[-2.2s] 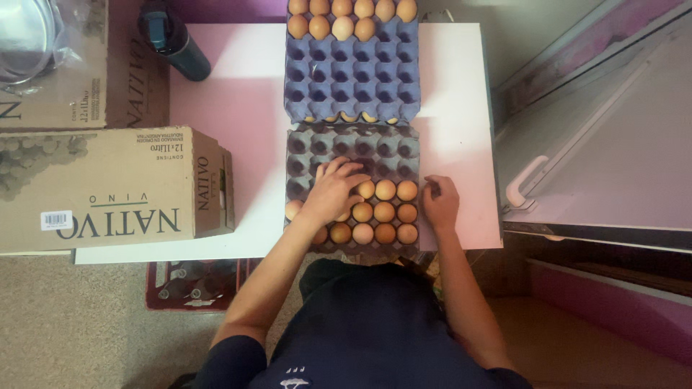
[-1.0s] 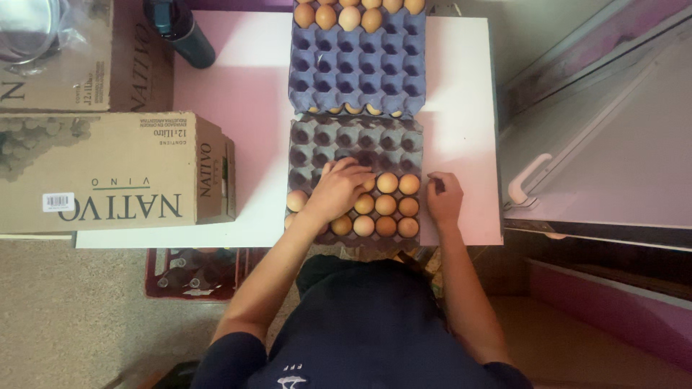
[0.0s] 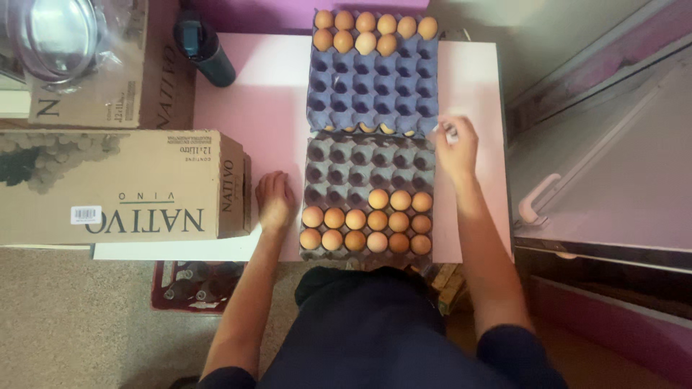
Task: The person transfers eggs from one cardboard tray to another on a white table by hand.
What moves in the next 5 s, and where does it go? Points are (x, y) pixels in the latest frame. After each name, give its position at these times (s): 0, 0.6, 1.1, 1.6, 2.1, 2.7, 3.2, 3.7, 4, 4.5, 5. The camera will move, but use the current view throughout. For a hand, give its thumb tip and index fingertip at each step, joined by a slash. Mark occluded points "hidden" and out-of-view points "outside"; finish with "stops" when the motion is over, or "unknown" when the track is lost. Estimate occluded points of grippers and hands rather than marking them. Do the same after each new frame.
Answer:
brown egg: (387, 44) (386, 44) (386, 44) (385, 45) (377, 84) (361, 194) stops
right hand: (438, 127)/(439, 121) (381, 55)/(391, 37) (380, 58)/(389, 34) (382, 57)/(388, 34) (376, 97)/(375, 73) (365, 206)/(356, 183) (364, 209)/(356, 187) (365, 209)/(353, 189) (364, 209)/(354, 189) (362, 205)/(355, 186) (381, 68)/(381, 55)

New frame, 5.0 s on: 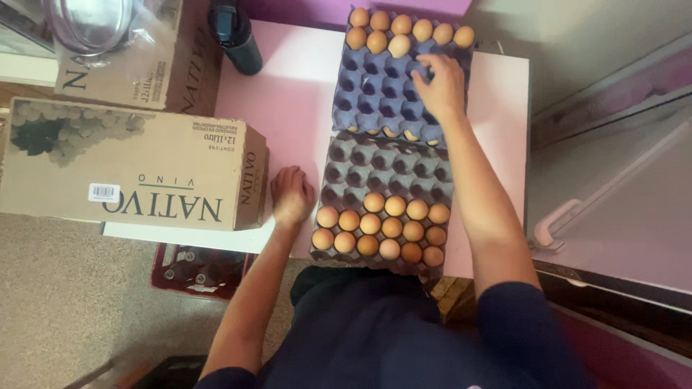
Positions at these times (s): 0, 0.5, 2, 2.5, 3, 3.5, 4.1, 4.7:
pale cream egg: (399, 45) (399, 44) (380, 96) (356, 197) stops
right hand: (413, 74)/(415, 60) (392, 56)/(404, 36) (382, 111)/(386, 85) (362, 208)/(353, 185) (361, 210)/(353, 187) (359, 212)/(356, 189) (361, 211)/(358, 188) (359, 210)/(351, 188)

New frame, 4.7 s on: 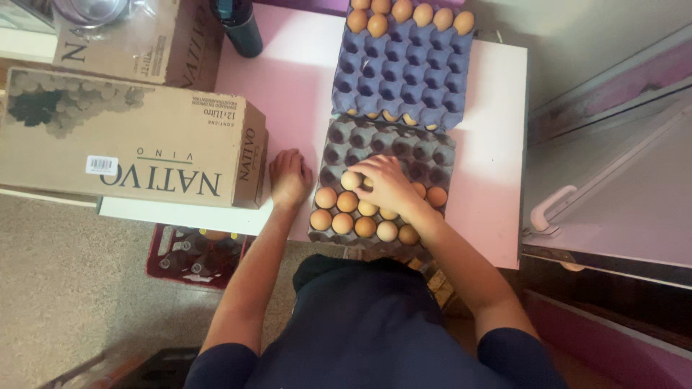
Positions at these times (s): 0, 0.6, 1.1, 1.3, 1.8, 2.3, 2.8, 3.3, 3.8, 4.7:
brown egg: (377, 25) (377, 25) (378, 24) (378, 25) (379, 26) (377, 63) (335, 173) stops
right hand: (356, 193)/(349, 171) (376, 46)/(380, 31) (370, 33)/(378, 8) (375, 39)/(379, 10) (376, 36)/(380, 13) (377, 77)/(381, 48) (340, 186)/(331, 162) (333, 187)/(328, 164) stops

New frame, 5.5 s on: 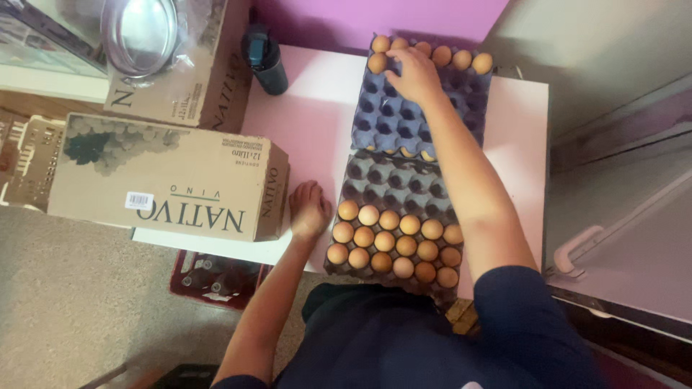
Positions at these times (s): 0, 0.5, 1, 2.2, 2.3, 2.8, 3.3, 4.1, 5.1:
brown egg: (377, 63) (376, 62) (383, 56) (461, 209) (461, 209) (458, 208) (460, 211) stops
right hand: (386, 72)/(386, 53) (373, 73)/(381, 51) (381, 67)/(387, 45) (462, 223)/(465, 199) (462, 223)/(465, 199) (451, 218)/(459, 201) (456, 218)/(463, 202) (467, 209)/(470, 197) (481, 71)/(486, 46)

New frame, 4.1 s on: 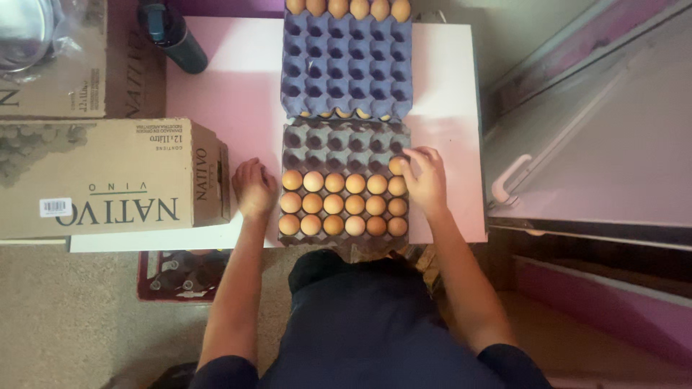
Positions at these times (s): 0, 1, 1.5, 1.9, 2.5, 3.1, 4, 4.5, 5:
brown egg: (401, 10) (398, 8) (407, 2) (399, 105) (383, 153) (379, 158) stops
right hand: (402, 160)/(403, 148) (399, 19)/outside (404, 17)/outside (395, 120)/(406, 89) (379, 163)/(386, 140) (376, 171)/(376, 147) (373, 173)/(374, 154) stops

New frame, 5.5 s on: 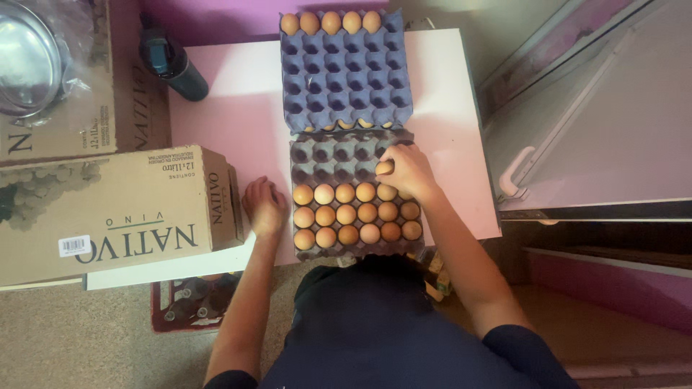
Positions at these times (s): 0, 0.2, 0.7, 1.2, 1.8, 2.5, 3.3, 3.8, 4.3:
brown egg: (372, 21) (372, 21) (372, 21) (372, 21) (370, 22) (375, 20) (378, 127) (365, 155) (363, 165)
left hand: (275, 194)/(273, 187) (276, 193)/(273, 186) (275, 193)/(273, 186) (276, 194)/(273, 185) (272, 190)/(270, 184) (272, 191)/(270, 184) (274, 192)/(273, 185) (362, 166)/(352, 138) (363, 178)/(362, 158)
right hand: (377, 178)/(382, 161) (377, 178)/(383, 161) (374, 176)/(381, 160) (373, 55)/(375, 40) (372, 31)/(367, 8) (373, 31)/(374, 5) (391, 117)/(378, 122) (368, 157)/(371, 142) (414, 154)/(416, 146)

